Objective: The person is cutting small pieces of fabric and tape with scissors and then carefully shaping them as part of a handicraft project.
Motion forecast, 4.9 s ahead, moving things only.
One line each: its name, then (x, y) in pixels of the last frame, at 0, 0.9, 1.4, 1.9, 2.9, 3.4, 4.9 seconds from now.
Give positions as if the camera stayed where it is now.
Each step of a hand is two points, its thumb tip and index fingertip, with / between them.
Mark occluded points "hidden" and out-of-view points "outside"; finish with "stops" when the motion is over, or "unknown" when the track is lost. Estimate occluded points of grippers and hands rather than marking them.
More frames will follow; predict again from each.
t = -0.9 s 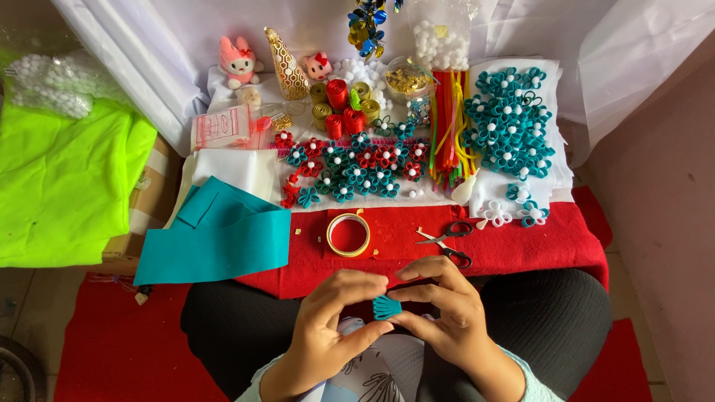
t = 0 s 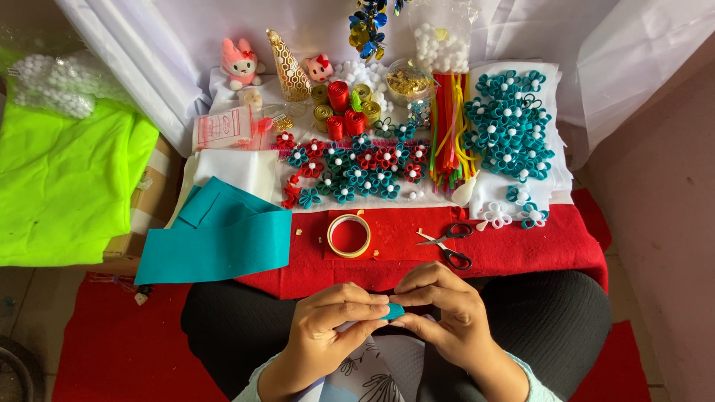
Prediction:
small pleated teal fabric piece: (393, 310) (391, 304) (392, 305) (389, 303) (399, 246) (393, 238) (397, 240)
left hand: (386, 325)/(385, 313) (387, 316)/(387, 306) (387, 317)/(387, 307) (386, 314)/(386, 306) (355, 279)/(342, 258) (354, 283)/(333, 291) (358, 281)/(354, 272)
right hand: (393, 325)/(396, 307) (391, 321)/(394, 296) (392, 317)/(397, 299) (393, 314)/(396, 298) (411, 264)/(414, 247) (402, 248)/(403, 237) (427, 231)/(429, 228)

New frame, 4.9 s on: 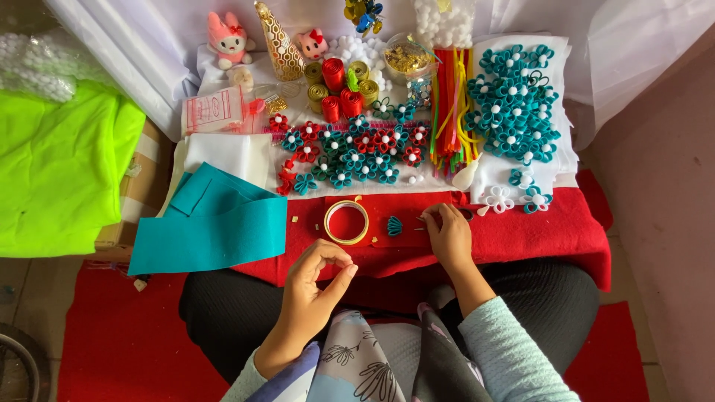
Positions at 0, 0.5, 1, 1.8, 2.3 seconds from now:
small beige piece of tape: (421, 218) (392, 270) (376, 306) (376, 307) (371, 298)
left hand: (353, 271)/(349, 262) (369, 288)/(367, 276) (378, 313)/(368, 301) (375, 311)/(368, 295) (369, 303)/(360, 279)
right hand: (426, 217)/(428, 214) (406, 268)/(400, 267) (393, 297)/(384, 299) (394, 299)/(387, 303) (389, 305)/(376, 298)

